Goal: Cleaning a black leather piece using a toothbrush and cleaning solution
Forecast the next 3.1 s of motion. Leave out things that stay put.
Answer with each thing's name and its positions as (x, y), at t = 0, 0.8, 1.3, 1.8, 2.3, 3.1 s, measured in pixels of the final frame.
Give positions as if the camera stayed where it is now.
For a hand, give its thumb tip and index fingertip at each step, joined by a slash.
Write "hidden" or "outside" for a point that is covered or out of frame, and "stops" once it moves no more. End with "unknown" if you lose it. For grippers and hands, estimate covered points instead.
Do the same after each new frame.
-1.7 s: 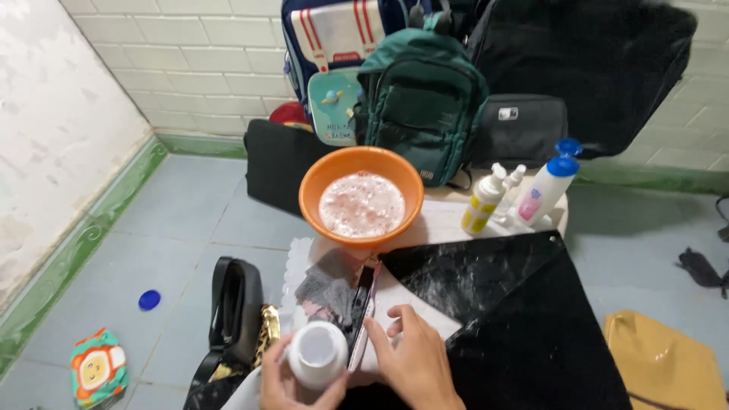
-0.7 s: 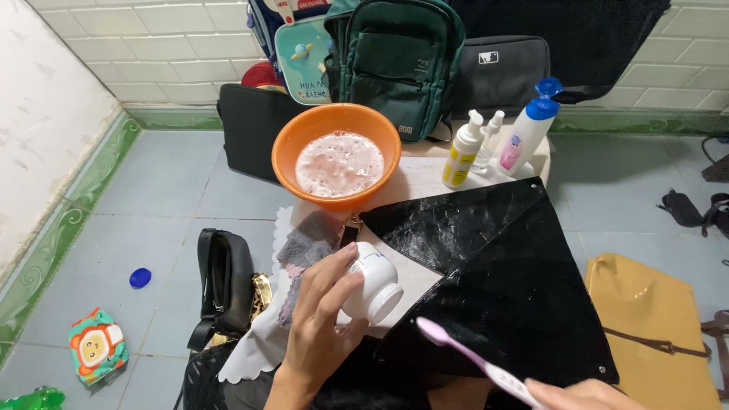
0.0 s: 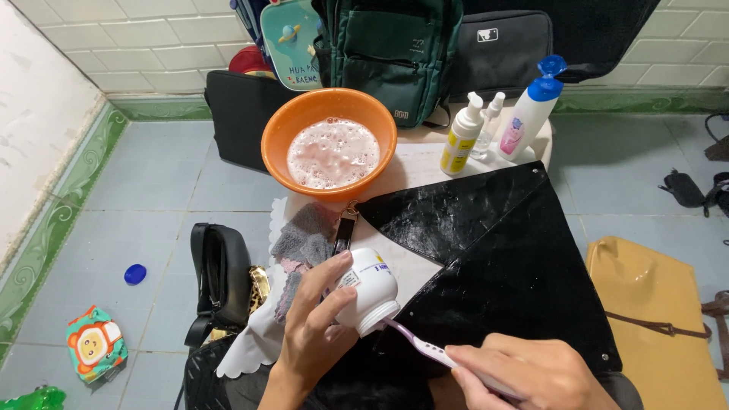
white plastic jar: (367, 292) (352, 276) (355, 273) (359, 279) (414, 290) (382, 282)
pink and white toothbrush: (431, 350) (491, 239) (531, 255) (532, 334) (474, 368) (493, 349)
left hand: (374, 309)/(351, 289) (377, 294)/(334, 254) (378, 293)/(336, 255) (386, 296)/(345, 253) (423, 301)/(398, 284) (399, 298)/(370, 262)
right hand: (467, 367)/(457, 355) (499, 256)/(494, 241) (547, 282)/(541, 263) (559, 367)/(551, 343) (506, 402)/(501, 387) (526, 368)/(506, 359)

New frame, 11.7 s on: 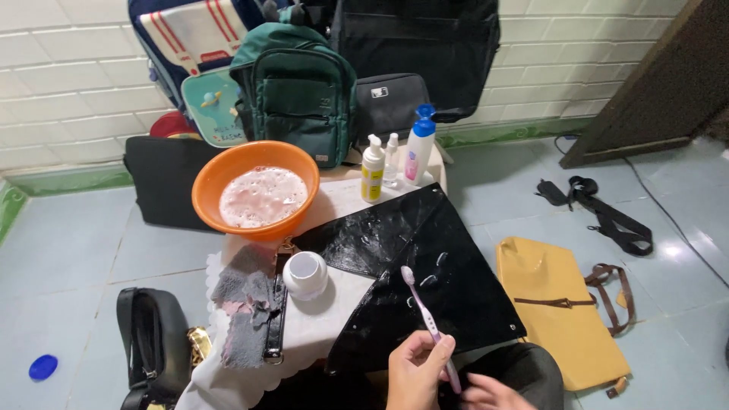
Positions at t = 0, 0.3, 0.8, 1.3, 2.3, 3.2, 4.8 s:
white plastic jar: (305, 276) (305, 276) (305, 276) (295, 277) (258, 272) stops
pink and white toothbrush: (431, 326) (427, 326) (445, 327) (442, 293) (430, 228) (405, 249) (440, 206)
left hand: (446, 341)/(448, 345) (440, 350)/(447, 341) (344, 381)/(313, 367) (320, 294)/(253, 263) (290, 284)/(224, 261) (338, 364)/(308, 349) unknown
right hand: (458, 388)/(446, 379) (451, 358)/(434, 361) (471, 348)/(463, 323) (458, 318)/(450, 295) (438, 243)/(439, 227) (426, 258)/(416, 242) (449, 225)/(446, 206)

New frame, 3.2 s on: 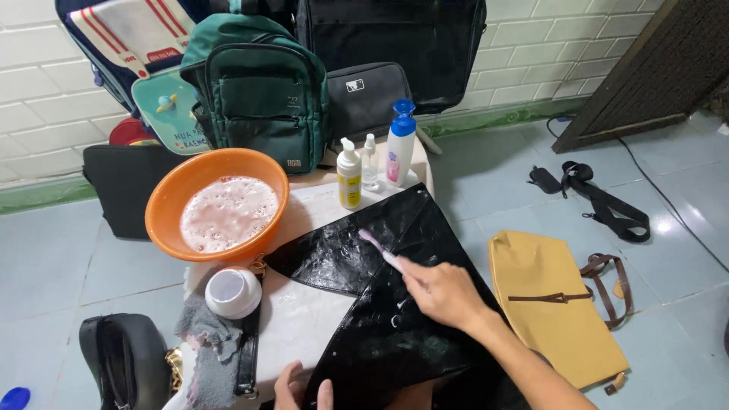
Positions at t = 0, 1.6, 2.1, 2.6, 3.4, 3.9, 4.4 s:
pink and white toothbrush: (395, 262) (433, 214) (410, 233) (414, 261) (450, 229) (417, 256) (434, 219)
right hand: (418, 272)/(408, 254) (443, 235)/(440, 214) (426, 249)/(412, 232) (436, 279)/(410, 254) (469, 248)/(455, 229) (439, 272)/(420, 259) (444, 237)/(441, 221)

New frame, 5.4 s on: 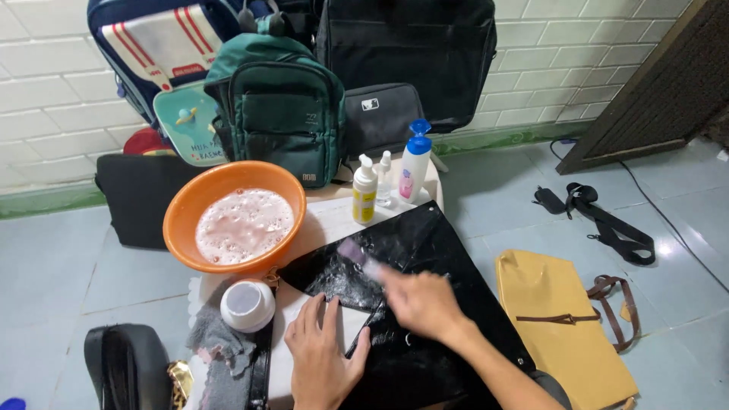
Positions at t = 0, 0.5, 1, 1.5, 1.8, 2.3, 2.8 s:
pink and white toothbrush: (377, 271) (332, 289) (330, 300) (365, 303) (385, 303) (438, 294) (470, 295)
left hand: (366, 334)/(336, 301) (359, 336)/(327, 298) (357, 333)/(318, 296) (358, 328)/(325, 296) (357, 328)/(327, 296) stops
right hand: (395, 289)/(373, 268) (355, 310)/(336, 289) (353, 319)/(340, 305) (392, 324)/(363, 300) (412, 322)/(393, 308) (460, 318)/(439, 293) (487, 320)/(475, 297)

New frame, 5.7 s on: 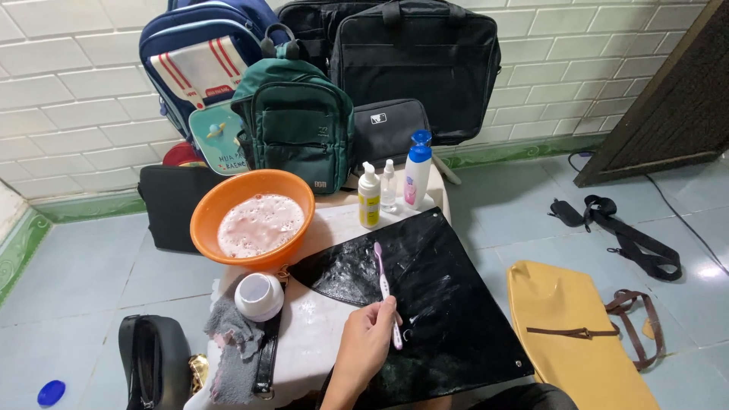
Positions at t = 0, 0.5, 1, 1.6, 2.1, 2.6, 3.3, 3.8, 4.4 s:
pink and white toothbrush: (386, 294) (388, 300) (425, 338) (426, 289) (461, 257) (430, 276) (417, 253) (373, 276) (358, 266)
left hand: (390, 300)/(401, 330) (392, 308)/(403, 338) (433, 360)/(445, 370) unknown

